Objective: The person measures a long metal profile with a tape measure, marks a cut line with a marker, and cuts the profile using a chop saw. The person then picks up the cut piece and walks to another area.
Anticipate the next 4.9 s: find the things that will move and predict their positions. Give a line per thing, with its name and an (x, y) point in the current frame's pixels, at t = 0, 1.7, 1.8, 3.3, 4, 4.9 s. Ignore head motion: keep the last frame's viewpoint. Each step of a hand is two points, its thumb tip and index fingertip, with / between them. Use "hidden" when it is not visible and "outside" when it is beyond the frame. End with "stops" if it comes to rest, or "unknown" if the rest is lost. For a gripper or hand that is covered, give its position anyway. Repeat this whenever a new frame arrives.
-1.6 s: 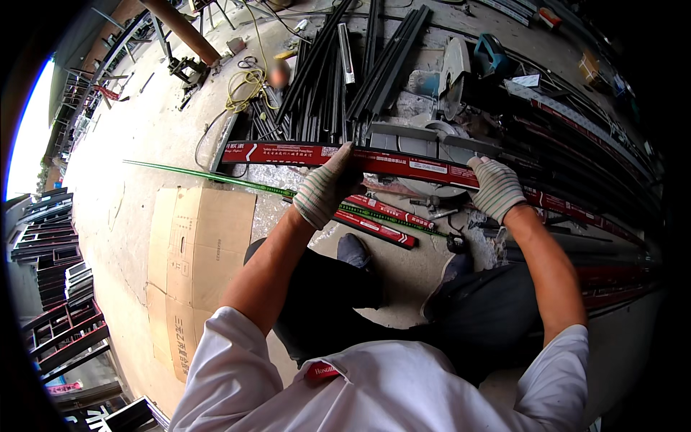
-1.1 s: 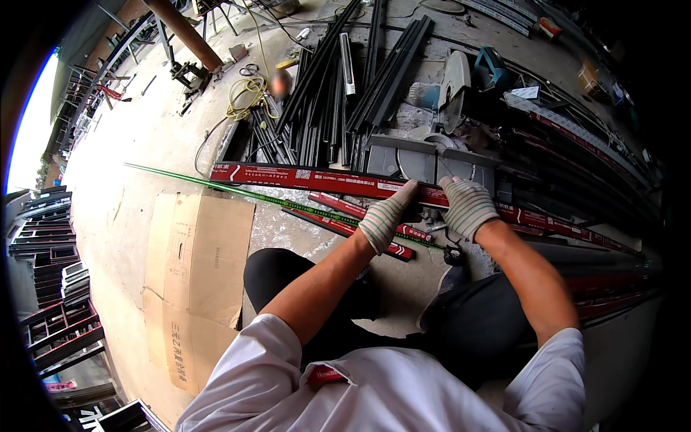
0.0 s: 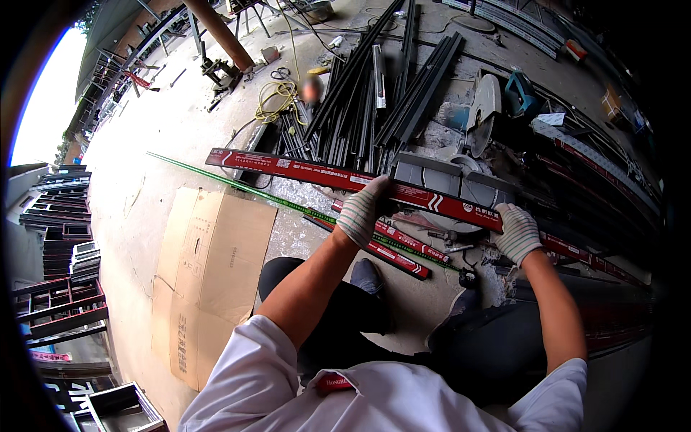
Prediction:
long red-wrapped metal profile: (432, 202) (384, 201) (384, 203) (351, 184) (372, 184) (384, 187)
left hand: (381, 177)/(391, 184) (354, 183)/(360, 186) (345, 181)/(351, 184) (325, 170)/(328, 178) (348, 173)/(351, 179) (329, 169)/(332, 173)
right hand: (493, 229)/(499, 213) (417, 215)/(421, 202) (424, 217)/(428, 204) (437, 209)/(439, 197) (415, 201)/(418, 189) (442, 207)/(446, 187)

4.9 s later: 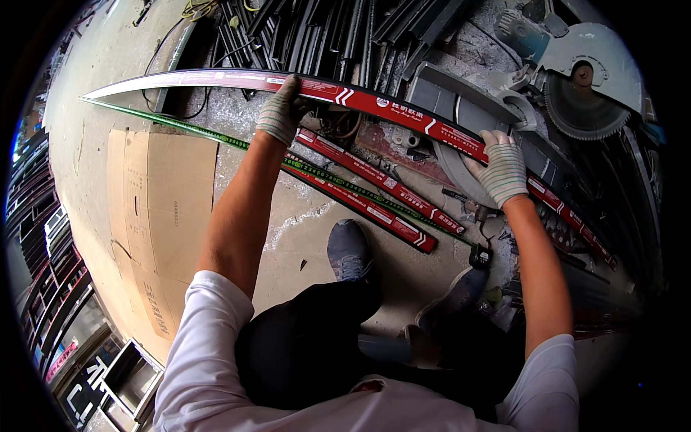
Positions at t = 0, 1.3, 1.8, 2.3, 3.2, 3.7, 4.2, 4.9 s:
long red-wrapped metal profile: (378, 105) (329, 96) (324, 96) (327, 96) (333, 98) (282, 107) stops
green tape measure: (313, 170) (313, 170) (313, 170) (313, 170) (313, 170) (329, 178) (305, 168) (280, 147)
left hand: (285, 79)/(291, 84) (323, 82)/(330, 94) (315, 82)/(320, 91) (314, 81)/(319, 91) (321, 96)/(331, 103) (264, 127)/(277, 127) (252, 151)/(260, 153) (246, 148)/(253, 153)
right hand: (469, 158)/(480, 130) (506, 173)/(511, 147) (501, 173)/(506, 147) (498, 173)/(504, 147) (503, 176)/(516, 149) (462, 265)/(473, 243) (467, 258)/(481, 237) (497, 259)/(502, 241)

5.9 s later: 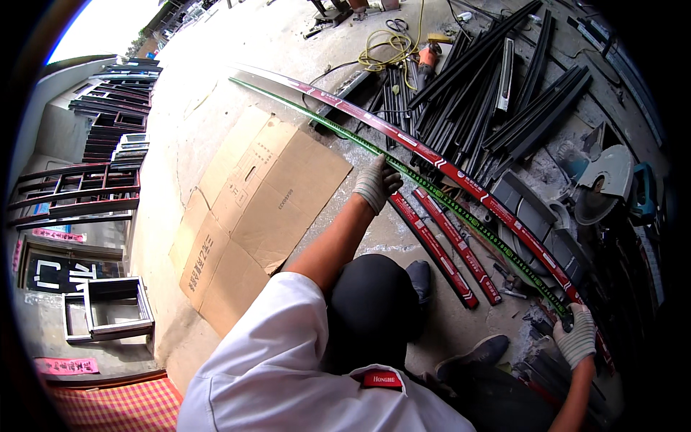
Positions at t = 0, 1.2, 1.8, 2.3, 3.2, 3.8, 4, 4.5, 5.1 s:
green tape measure: (416, 177) (414, 175) (412, 176) (411, 180) (400, 177) (390, 208) (388, 199) (362, 145) (378, 163)
left hand: (378, 154)/(384, 164) (379, 145)/(383, 155) (379, 147)/(382, 157) (376, 151)/(378, 160) (366, 151)/(366, 158) outside unknown
right hand: (562, 323)/(570, 307) (575, 322)/(585, 299) (574, 322)/(583, 299) (571, 322)/(579, 300) (555, 319)/(561, 300) (537, 321)/(545, 300) (540, 318)/(546, 297) (568, 307)/(572, 286) (553, 309)/(558, 283)

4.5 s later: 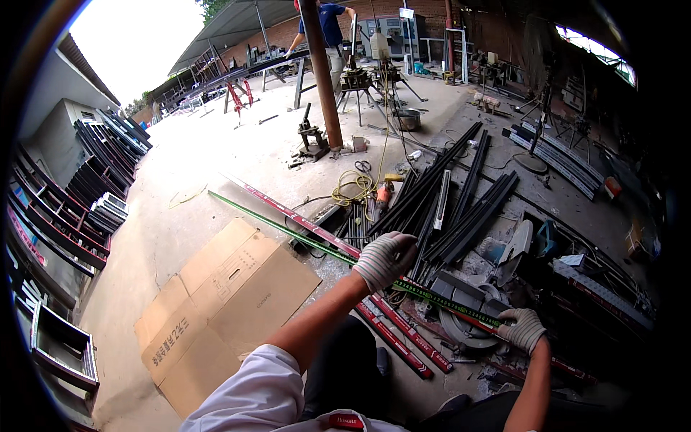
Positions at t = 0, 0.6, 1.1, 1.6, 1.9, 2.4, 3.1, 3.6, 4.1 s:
green tape measure: (340, 256) (348, 271) (349, 274) (333, 269) (334, 275) stops
left hand: (413, 250)/(415, 242) (416, 302)/(415, 296) (409, 294)/(403, 291) (399, 293)/(394, 290) (399, 296)/(397, 291) stops
right hand: (500, 332)/(501, 320) (486, 333)/(486, 319) (483, 325)/(483, 312) (476, 322)/(475, 309) (475, 324)/(474, 310) stops

